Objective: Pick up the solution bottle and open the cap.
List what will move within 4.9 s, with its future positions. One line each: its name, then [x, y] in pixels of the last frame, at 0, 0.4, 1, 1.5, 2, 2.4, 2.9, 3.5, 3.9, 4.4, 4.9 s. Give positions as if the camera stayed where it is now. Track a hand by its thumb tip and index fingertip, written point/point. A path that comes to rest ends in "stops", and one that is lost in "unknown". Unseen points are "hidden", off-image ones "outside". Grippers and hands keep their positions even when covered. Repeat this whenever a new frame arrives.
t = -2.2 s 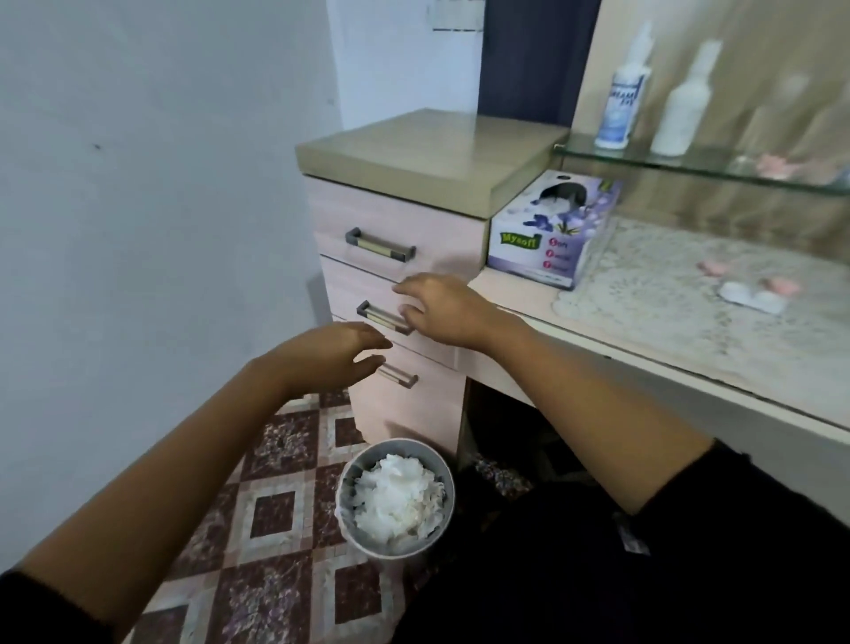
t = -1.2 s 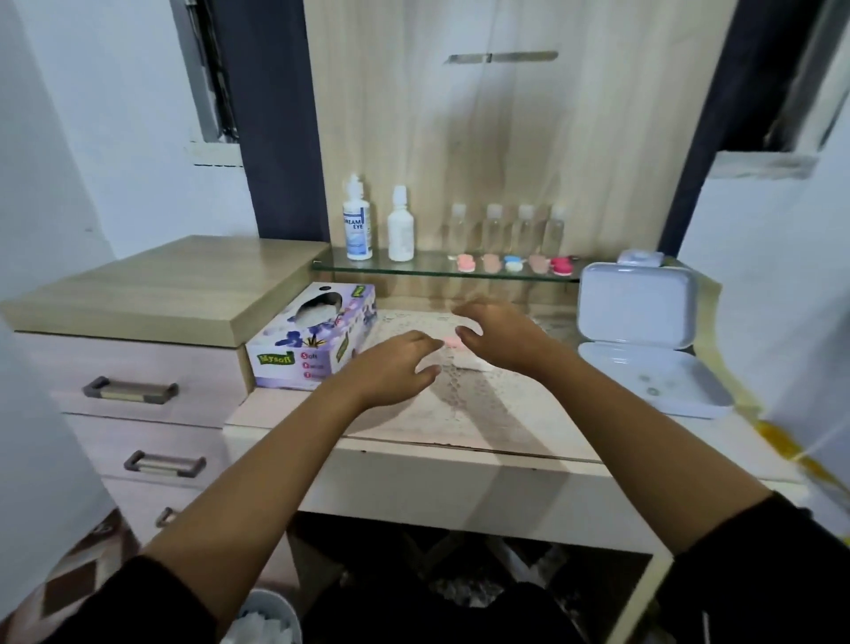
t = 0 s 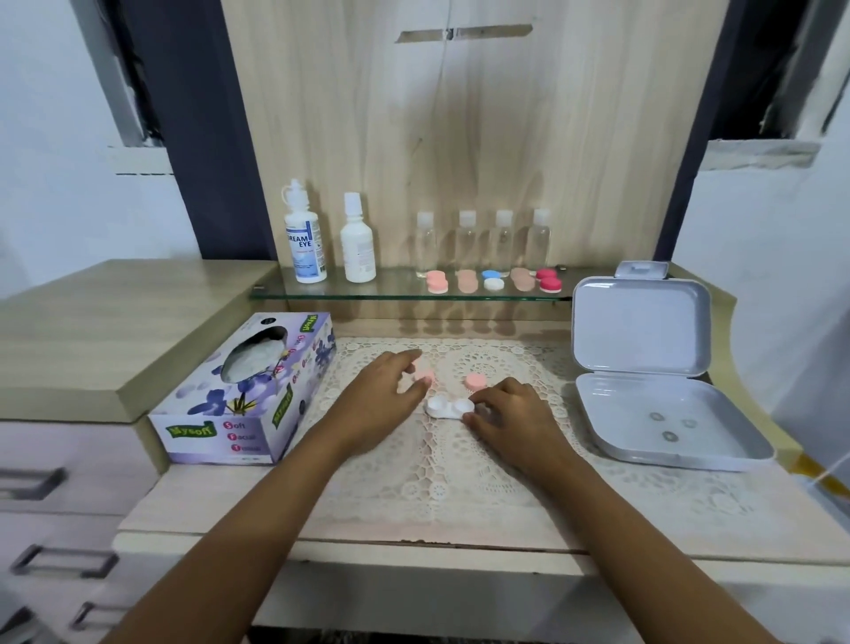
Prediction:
white solution bottle: [357, 251] [357, 251] [357, 242] [371, 271] [383, 371] stops
white bottle cap: [353, 204] [353, 204] [352, 205] [364, 217] [378, 325] [381, 326] [381, 320] stops
left hand: [429, 374]/[422, 342] [378, 259]/[355, 238] [373, 250]/[344, 242] [390, 274]/[360, 256] [400, 376]/[375, 351] [403, 379]/[379, 354] [402, 379]/[385, 359] stops
right hand: [467, 411]/[467, 396] [467, 410]/[468, 394] [466, 409]/[465, 394] [467, 411]/[469, 398] [466, 413]/[470, 403] [462, 370]/[463, 376] [358, 330]/[386, 320] [375, 330]/[376, 304] [356, 332]/[379, 310] [353, 338]/[372, 304] [364, 328]/[378, 306]

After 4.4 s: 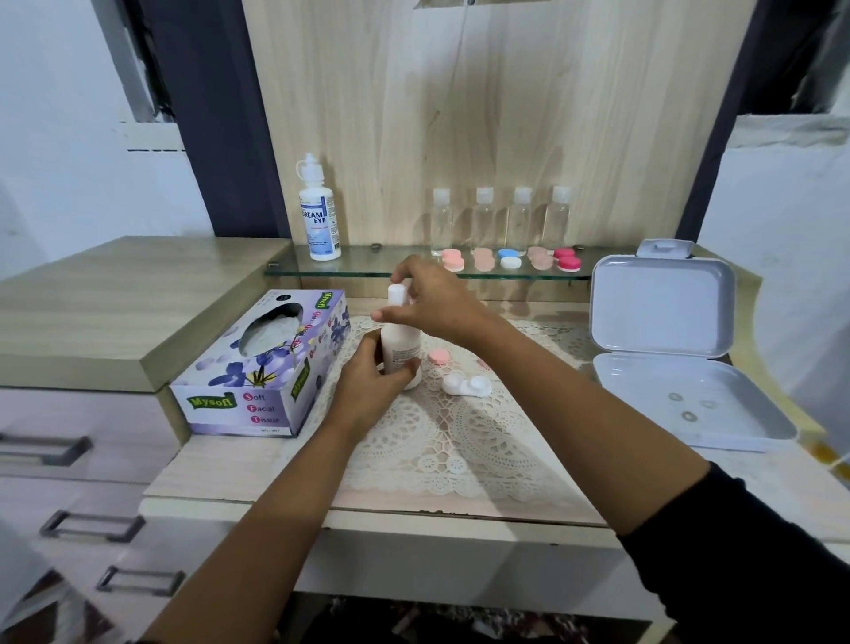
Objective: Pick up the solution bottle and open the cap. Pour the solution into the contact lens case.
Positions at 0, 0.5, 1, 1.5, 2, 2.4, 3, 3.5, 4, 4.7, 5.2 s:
white solution bottle: [401, 348] [401, 348] [403, 347] [402, 347] [401, 347] [402, 347] [413, 345] [414, 361] [420, 357] stops
white bottle cap: [397, 293] [397, 290] [437, 314] [443, 325] [444, 333] stops
left hand: [419, 356]/[401, 334] [418, 354]/[404, 334] [418, 358]/[400, 328] [419, 357]/[399, 328] [419, 357]/[398, 326] [419, 357]/[397, 328] [407, 360]/[406, 315] [390, 382]/[406, 342] [388, 371]/[414, 337] [389, 361]/[414, 336] [390, 359]/[415, 334]
right hand: [371, 312]/[389, 279] [381, 303]/[395, 282] [430, 320]/[434, 305] [438, 335]/[444, 315] [462, 360]/[476, 348] [476, 384]/[481, 372] stops

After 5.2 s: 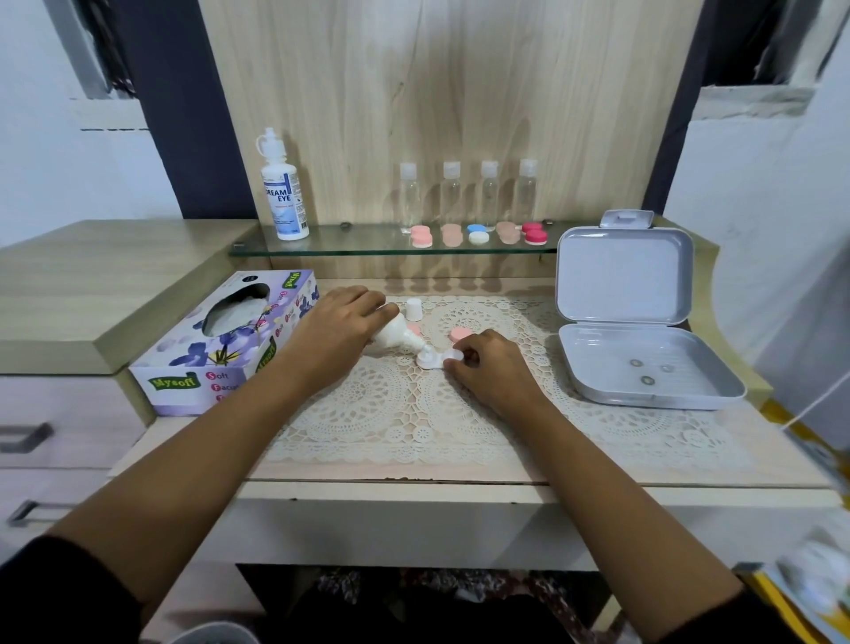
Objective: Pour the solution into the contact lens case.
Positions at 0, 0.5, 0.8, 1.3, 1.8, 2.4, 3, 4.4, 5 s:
white solution bottle: [390, 331] [390, 330] [392, 334] [413, 326] [418, 327] [419, 327] [418, 326] [349, 307] [350, 313]
left hand: [360, 336]/[384, 311] [359, 336]/[384, 309] [364, 351]/[385, 313] [379, 342]/[401, 306] [387, 336]/[410, 307] [387, 333]/[410, 307] [387, 338]/[408, 307] [372, 314]/[346, 298] [403, 335]/[402, 312]
right hand: [447, 357]/[453, 348] [449, 357]/[454, 346] [449, 357]/[454, 346] [446, 361]/[450, 353] [446, 363]/[458, 369] [446, 360]/[454, 360] [447, 361]/[456, 363] [446, 361]/[451, 348] [446, 361]/[452, 348]

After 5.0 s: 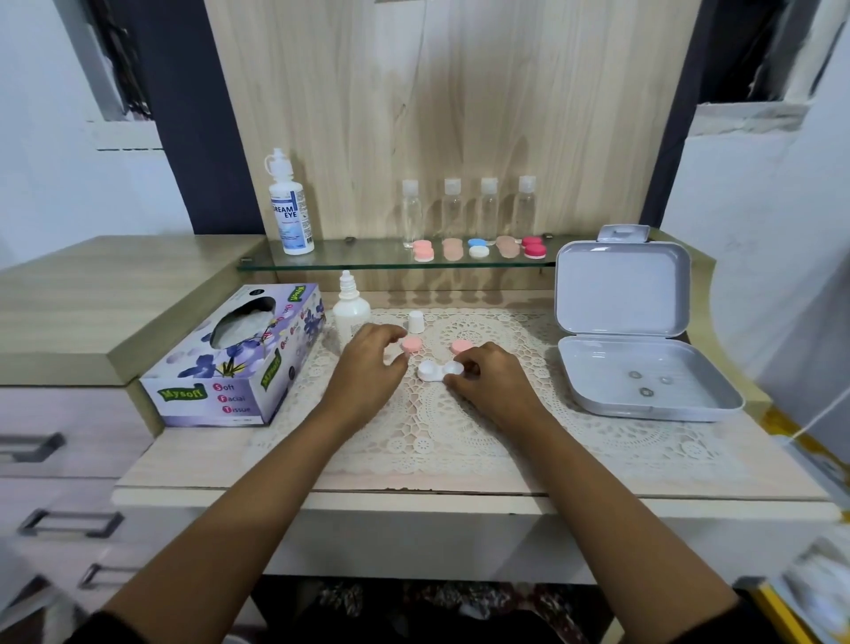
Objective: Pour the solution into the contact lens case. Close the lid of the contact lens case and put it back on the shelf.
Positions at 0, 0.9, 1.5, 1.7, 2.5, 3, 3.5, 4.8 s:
pink lens case lid: [412, 345] [416, 346] [429, 368] stops
pink lens case lid: [461, 347] [461, 347] [461, 347] [461, 347] [461, 347] [461, 347] [461, 345] [449, 369]
left hand: [404, 348]/[404, 325] [419, 346]/[418, 327] [427, 372]/[436, 352] [430, 371]/[436, 348] [429, 369]/[434, 357] stops
right hand: [447, 373]/[453, 360] [447, 372]/[453, 360] [446, 372]/[454, 358] [447, 373]/[454, 360] [447, 373]/[451, 360] [447, 372]/[452, 359] [469, 341]/[471, 335] [452, 371]/[454, 375]

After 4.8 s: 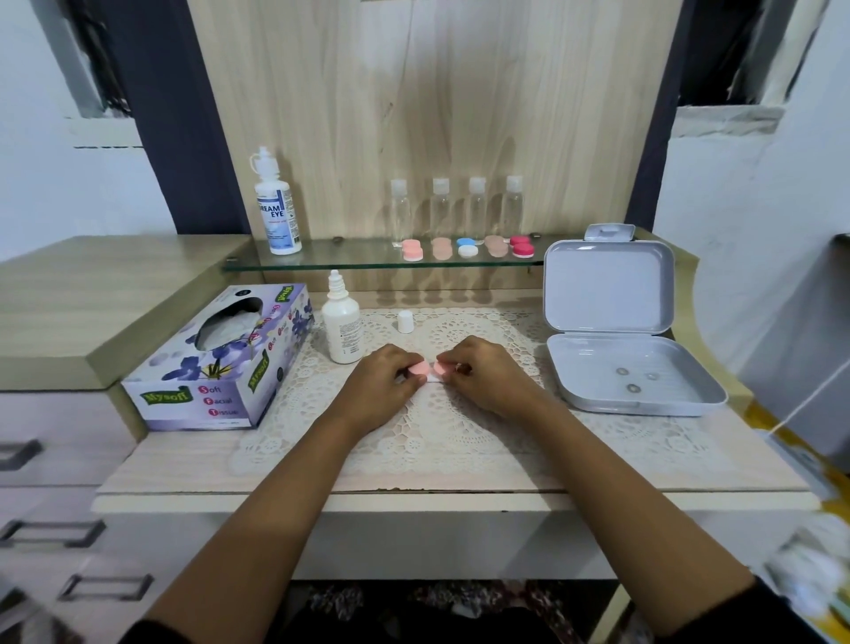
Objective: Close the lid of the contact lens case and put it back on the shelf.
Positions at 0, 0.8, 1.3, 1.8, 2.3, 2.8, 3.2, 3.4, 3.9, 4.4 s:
white contact lens case: [430, 374] [431, 375] [431, 375] [431, 373] [432, 375] [431, 373] [432, 373] [432, 371] [408, 277] [391, 245]
pink lens case lid: [420, 368] [419, 369] [419, 369] [420, 367] [420, 368] [421, 368] [420, 367] [420, 367] [400, 280] hidden
pink lens case lid: [440, 368] [442, 368] [440, 369] [443, 366] [438, 371] [443, 368] [442, 367] [441, 363] [412, 267] [392, 241]
left hand: [424, 372]/[425, 354] [424, 372]/[425, 356] [424, 371]/[424, 354] [425, 372]/[424, 354] [425, 371]/[425, 354] [425, 372]/[425, 354] [421, 371]/[421, 346] [424, 369]/[424, 355] [407, 281]/[398, 288] [385, 252]/[371, 253]
right hand: [442, 370]/[444, 374] [446, 348]/[454, 365] [442, 366]/[437, 359] [435, 371]/[442, 356] [442, 363]/[456, 366] [441, 370]/[446, 360] [443, 369]/[446, 352] [453, 357]/[455, 350] [464, 367]/[465, 382] [463, 364]/[462, 378]

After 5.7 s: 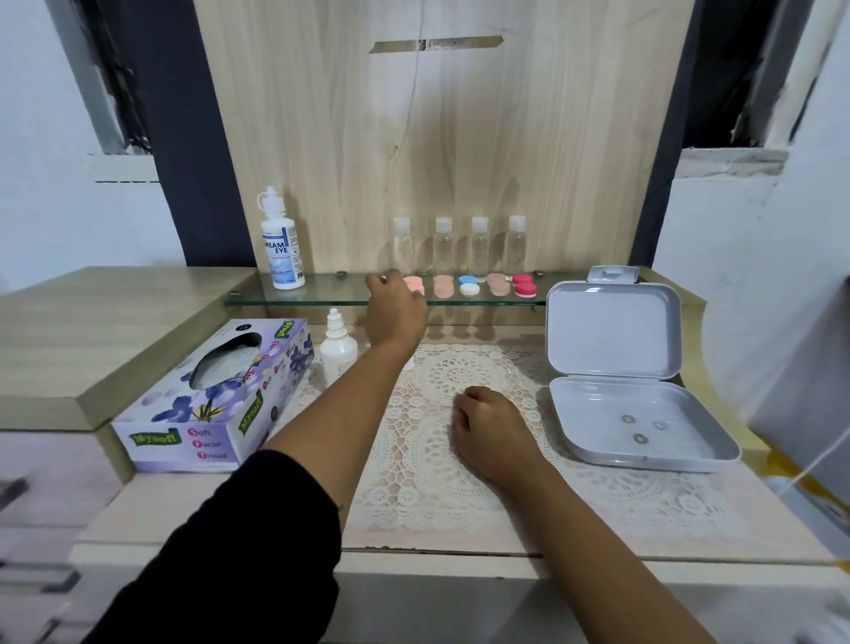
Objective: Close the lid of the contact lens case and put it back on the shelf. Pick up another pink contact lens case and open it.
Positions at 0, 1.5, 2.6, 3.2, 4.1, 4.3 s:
pink contact lens case: [414, 285] [432, 405] [434, 412] stops
pink lens case lid: hidden [420, 400] [421, 409] [420, 408] [408, 385] [412, 383]
left hand: [412, 289]/[397, 280] [425, 405]/[424, 393] [424, 411]/[426, 392] [430, 418]/[419, 396] [408, 386]/[404, 363] [413, 385]/[408, 370]
right hand: [464, 409]/[466, 422] [466, 405]/[462, 414] [438, 409]/[444, 397] stops

